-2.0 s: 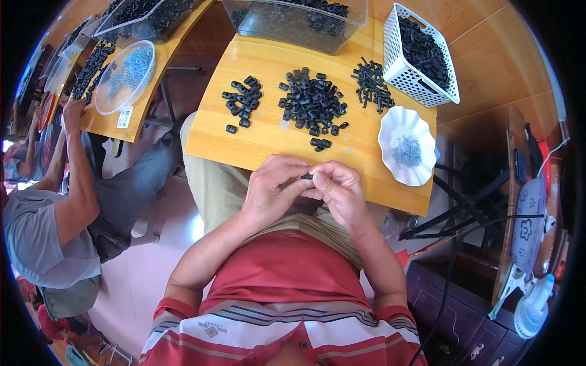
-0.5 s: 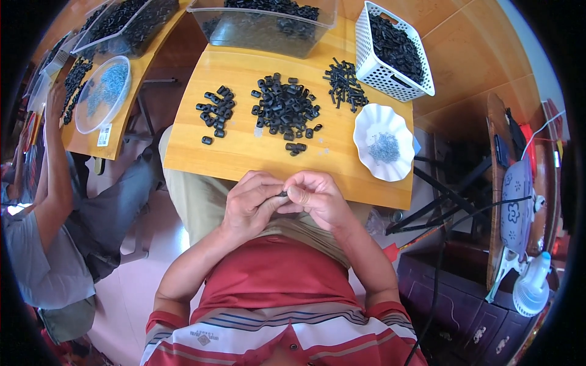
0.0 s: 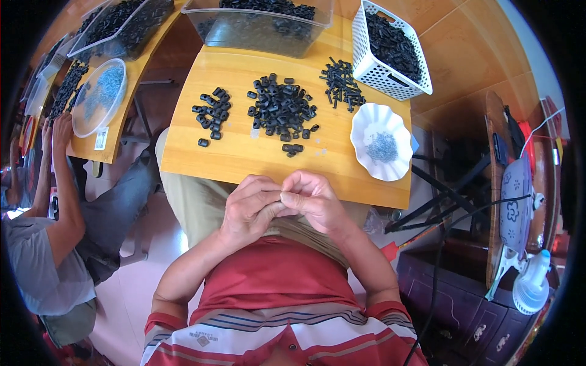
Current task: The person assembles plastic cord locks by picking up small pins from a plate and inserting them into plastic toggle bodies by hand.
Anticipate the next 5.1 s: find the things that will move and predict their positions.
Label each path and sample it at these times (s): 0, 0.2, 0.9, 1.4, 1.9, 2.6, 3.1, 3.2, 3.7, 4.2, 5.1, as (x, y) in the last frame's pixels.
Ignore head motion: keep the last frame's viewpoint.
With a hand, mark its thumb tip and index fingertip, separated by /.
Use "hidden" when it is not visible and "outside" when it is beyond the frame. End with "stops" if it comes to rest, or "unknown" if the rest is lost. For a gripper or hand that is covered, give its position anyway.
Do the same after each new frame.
black cord lock body: (292, 154) (292, 154) (292, 154) (294, 156) (284, 183) (287, 190) (293, 190) (292, 190) (292, 190) (291, 191) (299, 185)
left hand: (283, 205)/(286, 194) (283, 203)/(284, 191) (271, 186)/(269, 177) (272, 185)/(271, 176) (282, 192)/(281, 178) (287, 195)/(290, 187) (292, 196)/(295, 188) (291, 196)/(294, 187) (291, 197)/(293, 188) (291, 198)/(294, 188) (298, 193)/(297, 181)
right hand: (286, 195)/(284, 191) (286, 194)/(285, 189) (378, 85)/(384, 78) (295, 163)/(294, 150) (288, 182)/(285, 173) (378, 164)/(380, 157) (377, 165)/(376, 162) (377, 164)/(376, 162) (379, 163)/(377, 162) (379, 166)/(381, 165) (349, 174)/(355, 165)

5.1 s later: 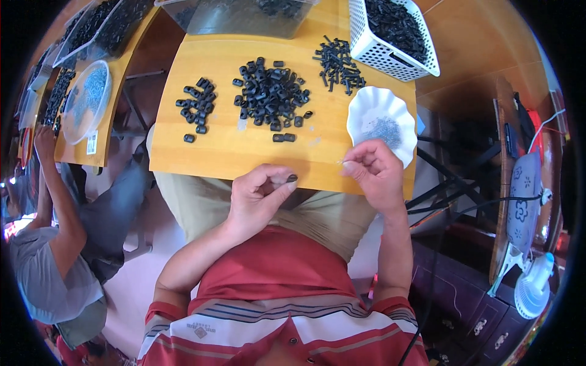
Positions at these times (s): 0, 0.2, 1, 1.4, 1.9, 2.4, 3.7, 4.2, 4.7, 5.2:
black cord lock body: (291, 178) (296, 183) (291, 189) (291, 186) (289, 187) (286, 187) (283, 180) (280, 174) stops
black cord lock plunger: (287, 123) (287, 123) (287, 123) (287, 123) (287, 123) (287, 123) (297, 132) (302, 144) (294, 164) (286, 172)
small metal spring: (342, 163) (309, 181) (296, 187) (298, 185) (295, 186) hidden hidden hidden hidden hidden
left hand: (291, 187)/(290, 173) (294, 190)/(291, 171) (291, 193)/(292, 182) (288, 193)/(287, 180) (289, 191)/(286, 180) (288, 193)/(287, 180) (284, 185)/(280, 176) (282, 179)/(278, 173) stops
right hand: (346, 164)/(353, 154) (317, 179)/(323, 169) (302, 188)/(307, 180) (305, 179)/(311, 173) (300, 185)/(308, 178) (293, 184)/(300, 180) (300, 138)/(299, 129) (304, 147)/(299, 137) (295, 167)/(291, 157) (285, 180)/(284, 170)

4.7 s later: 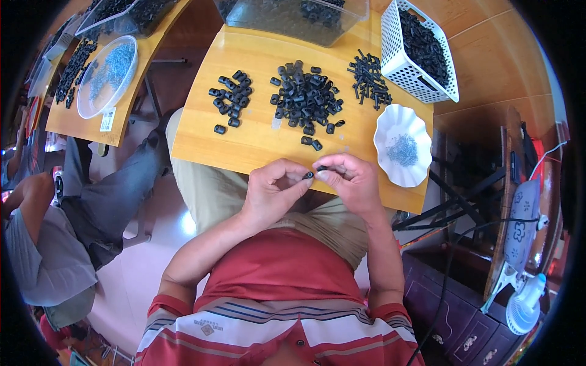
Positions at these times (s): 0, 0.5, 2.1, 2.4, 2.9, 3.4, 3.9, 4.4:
black cord lock body: (308, 176) (308, 176) (308, 181) (307, 179) (310, 186) (310, 188) hidden hidden
black cord lock plunger: (321, 168) (314, 175) (312, 182) (310, 180) hidden hidden hidden hidden
left hand: (308, 181)/(306, 174) (304, 182)/(305, 174) (308, 185)/(305, 176) (307, 185)/(305, 173) (309, 192)/(312, 180) (308, 194)/(313, 182) (303, 190)/(305, 178) (295, 180)/(296, 168)
right hand: (321, 172)/(318, 162) (312, 183)/(312, 173) (314, 187)/(311, 182) (313, 182)/(308, 177) (315, 186)/(311, 182) (313, 190)/(314, 178) (431, 78)/(439, 70) (324, 152)/(325, 137)

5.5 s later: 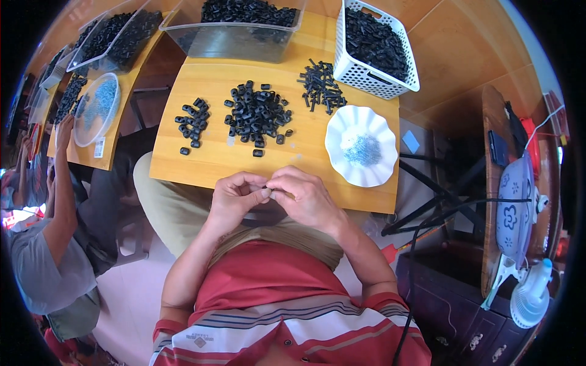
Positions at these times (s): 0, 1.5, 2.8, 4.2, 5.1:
black cord lock body: (267, 188) (269, 186) (282, 189) (260, 181) (251, 176)
small metal spring: hidden (365, 153) (295, 186) hidden hidden
left hand: (266, 192)/(266, 181) (269, 193)/(271, 181) (283, 197)/(283, 181) (263, 187)/(261, 175) (255, 183)/(252, 172)
right hand: (275, 193)/(273, 185) (367, 155)/(371, 151) (303, 187)/(301, 181) (277, 165)/(276, 161) (281, 146)/(277, 138)

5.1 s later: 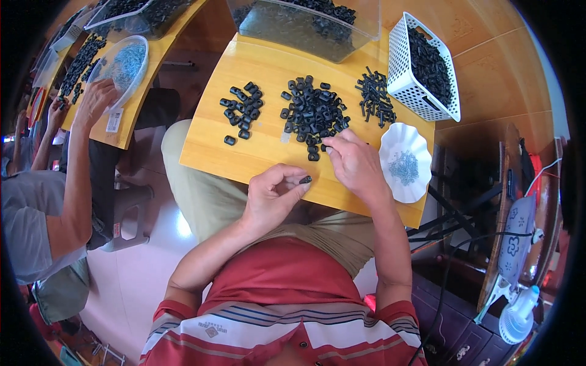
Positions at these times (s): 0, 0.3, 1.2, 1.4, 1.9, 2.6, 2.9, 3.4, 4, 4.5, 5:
black cord lock body: (305, 179) (306, 179) (303, 178) (303, 176) (306, 178) (306, 182) (307, 183) (304, 185) (307, 190) (309, 197) (312, 205)
black cord lock plunger: (324, 147) (325, 147) (321, 144) (320, 161) (313, 176) (314, 181) (314, 182) (307, 185) hidden hidden hidden
left hand: (306, 186)/(304, 174) (306, 185)/(304, 175) (304, 185)/(301, 174) (305, 184)/(302, 174) (306, 185)/(305, 176) (307, 188)/(305, 179) (306, 189)/(302, 180) (304, 189)/(299, 180) (307, 197)/(308, 186) (309, 201)/(312, 191) (310, 210)/(314, 199)
right hand: (334, 150)/(329, 141) (326, 151)/(324, 141) (325, 150)/(325, 143) (323, 165)/(323, 158) (315, 181)/(315, 174) (315, 186)/(318, 178) (314, 185)/(316, 178) (311, 185)/(304, 181) (316, 189)/(309, 186) (317, 196)/(313, 192) (320, 202)/(315, 201)

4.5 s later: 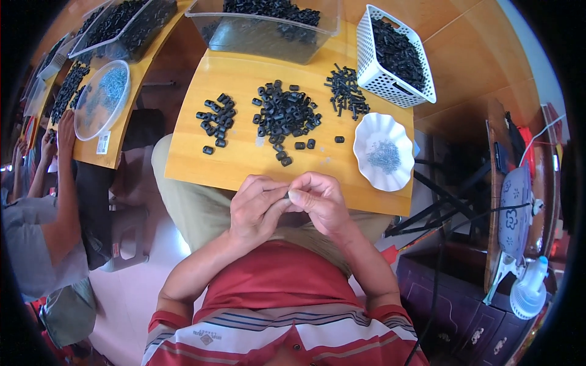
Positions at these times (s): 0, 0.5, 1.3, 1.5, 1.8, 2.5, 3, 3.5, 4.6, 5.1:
black cord lock body: (339, 139) (339, 139) (339, 139) (339, 139) (339, 139) (320, 172) (307, 189) (309, 194) (308, 190) (306, 191)
small metal spring: hidden hidden hidden hidden hidden hidden hidden hidden (369, 154) (322, 187)
left hand: (288, 199)/(289, 188) (291, 208)/(291, 196) (288, 201)/(285, 184) (289, 200)/(286, 183) (285, 195)/(285, 184) (305, 184)/(306, 169) (302, 193)/(304, 180) (305, 198)/(306, 187) (306, 196)/(305, 185) (303, 194)/(304, 182)
right hand: (294, 193)/(291, 190) (298, 198)/(293, 198) (380, 118)/(380, 116) (412, 77)/(417, 73) (347, 142)/(345, 131) (329, 176)/(331, 168) (376, 159)/(378, 152) (376, 146)/(373, 142) (370, 157)/(371, 154) (325, 189)/(327, 185)

